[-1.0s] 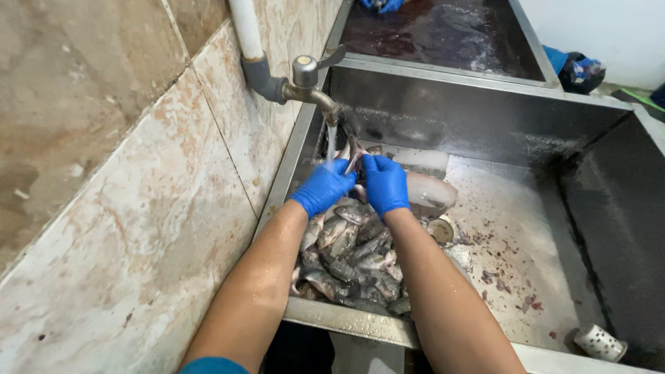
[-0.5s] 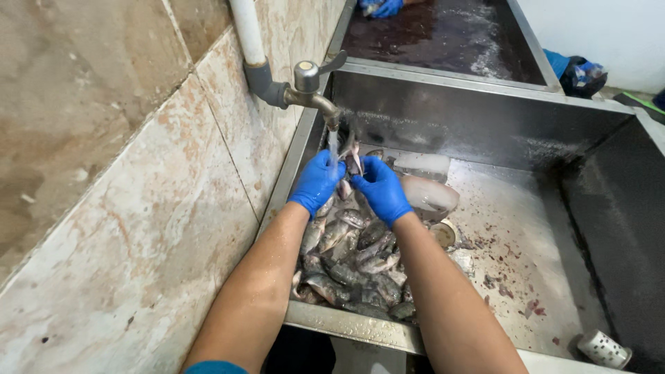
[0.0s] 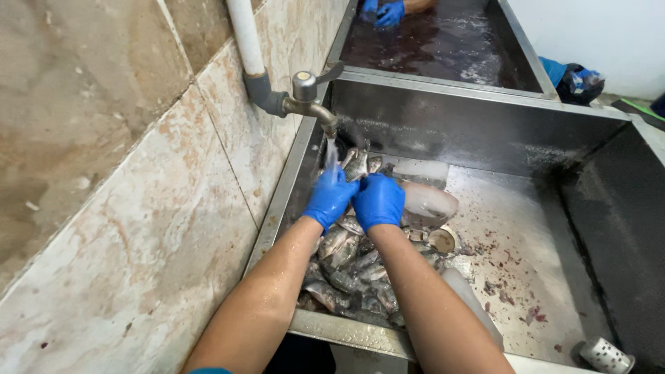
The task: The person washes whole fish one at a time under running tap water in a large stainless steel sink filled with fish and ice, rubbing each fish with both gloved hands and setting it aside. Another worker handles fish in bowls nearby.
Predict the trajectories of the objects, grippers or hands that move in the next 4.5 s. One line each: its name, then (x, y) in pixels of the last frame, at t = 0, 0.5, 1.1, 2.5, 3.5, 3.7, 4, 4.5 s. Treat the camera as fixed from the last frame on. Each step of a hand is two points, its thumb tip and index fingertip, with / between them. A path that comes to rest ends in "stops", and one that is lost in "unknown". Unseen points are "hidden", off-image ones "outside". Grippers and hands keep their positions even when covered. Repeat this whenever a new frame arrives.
small grey whole fish: (356, 172) (357, 182) (350, 167) (355, 161) (357, 166) (357, 168) (354, 170) (363, 204)
left hand: (357, 181)/(342, 168) (354, 187)/(341, 187) (348, 173)/(342, 173) (352, 169)/(343, 171) (355, 179)/(344, 178) (356, 181)/(345, 180) (354, 183)/(344, 184) (325, 168)/(322, 177)
right hand: (358, 188)/(361, 188) (355, 196)/(358, 196) (349, 185)/(355, 181) (351, 180)/(363, 174) (352, 185)/(356, 187) (353, 189)/(357, 190) (356, 186)/(358, 188) (361, 185)/(361, 186)

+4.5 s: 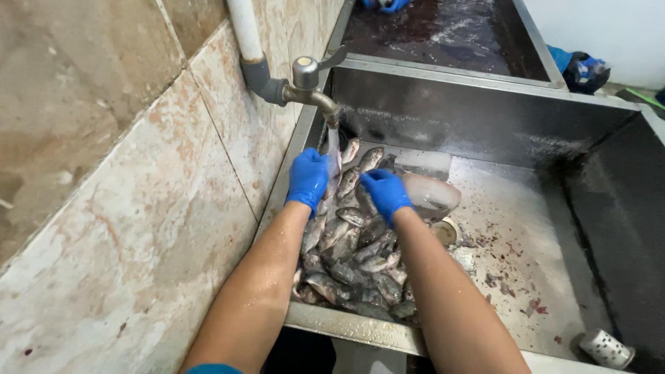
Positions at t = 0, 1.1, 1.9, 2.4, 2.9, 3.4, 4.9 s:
small grey whole fish: (365, 195) (633, 303) hidden hidden hidden hidden hidden
small grey whole fish: hidden hidden (396, 250) (396, 250) (375, 238) (336, 179) (356, 168)
left hand: (326, 159)/(323, 167) (346, 218)/(340, 221) (328, 226)/(314, 225) (331, 220)/(320, 222) (331, 216)/(322, 230) (326, 167)/(340, 181) (360, 182)/(370, 187)
right hand: (362, 176)/(363, 177) (617, 324)/(601, 299) unknown

